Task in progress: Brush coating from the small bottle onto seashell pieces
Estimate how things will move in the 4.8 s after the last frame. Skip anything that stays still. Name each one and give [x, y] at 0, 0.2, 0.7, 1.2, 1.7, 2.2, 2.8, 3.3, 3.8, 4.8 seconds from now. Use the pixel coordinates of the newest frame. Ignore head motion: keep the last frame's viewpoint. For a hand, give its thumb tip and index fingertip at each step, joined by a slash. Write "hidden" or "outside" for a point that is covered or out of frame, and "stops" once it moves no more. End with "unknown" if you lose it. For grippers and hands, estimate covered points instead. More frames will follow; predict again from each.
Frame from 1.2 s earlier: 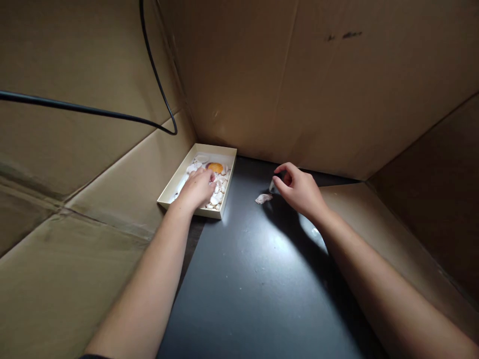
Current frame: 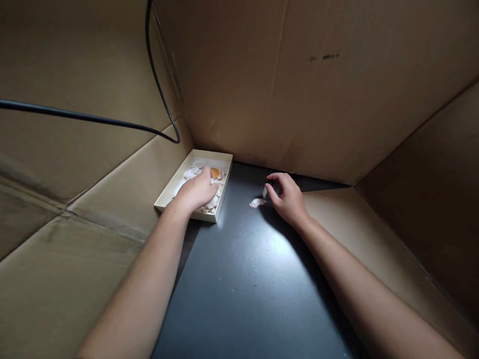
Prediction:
left hand: [213, 185]/[211, 180] [227, 183]/[226, 176] [256, 204]/[259, 197] [266, 197]/[267, 196] stops
right hand: [269, 186]/[267, 181] [268, 186]/[267, 180] [269, 187]/[267, 181] [270, 186]/[266, 182] [270, 185]/[268, 180] [269, 186]/[270, 180] [270, 185]/[272, 180] [276, 182]/[273, 177] [277, 182]/[271, 175] [281, 180]/[274, 181]

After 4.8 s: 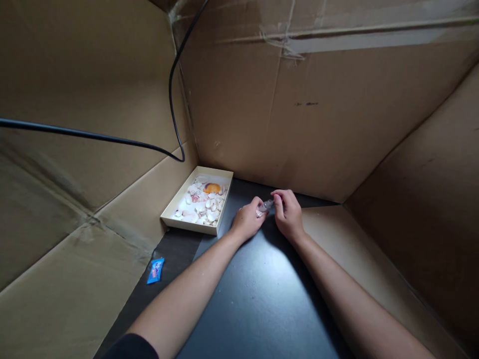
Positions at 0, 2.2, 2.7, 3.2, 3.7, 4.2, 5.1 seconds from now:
black cap with brush: hidden [267, 201] [268, 202] [268, 201] [268, 202] [274, 202] [289, 187]

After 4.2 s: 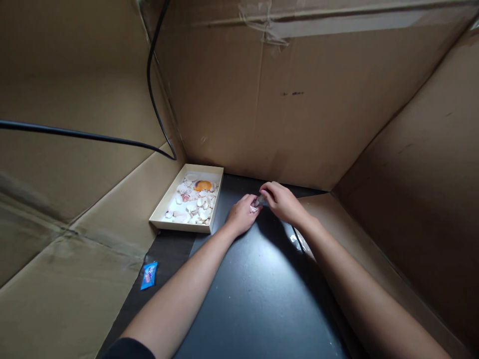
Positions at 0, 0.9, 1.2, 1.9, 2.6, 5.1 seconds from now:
black cap with brush: [264, 196] [278, 181] [278, 181] [282, 177] stops
cream tray of seashells: [190, 198] [190, 198] [190, 198] [190, 199] [209, 206] [196, 197]
left hand: [260, 207]/[259, 203] [260, 208]/[258, 205] [259, 202]/[257, 199] [217, 200]/[212, 203] [240, 207]/[237, 207] [226, 200]/[220, 199]
right hand: [263, 189]/[260, 191] [277, 175]/[276, 179] [277, 174]/[276, 178] [282, 171]/[282, 174] [278, 173]/[280, 173] [276, 175]/[276, 168]

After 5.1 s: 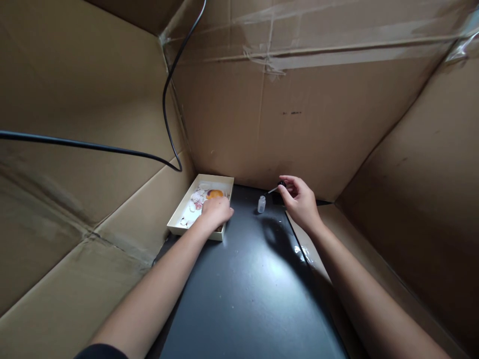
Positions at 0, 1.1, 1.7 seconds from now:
black cap with brush: [282, 185] [282, 217] [284, 219]
left hand: [231, 209]/[226, 208] [267, 226]/[265, 221] [269, 225]/[267, 213]
right hand: [279, 186]/[279, 179] [281, 220]/[281, 215] [280, 224]/[280, 219]

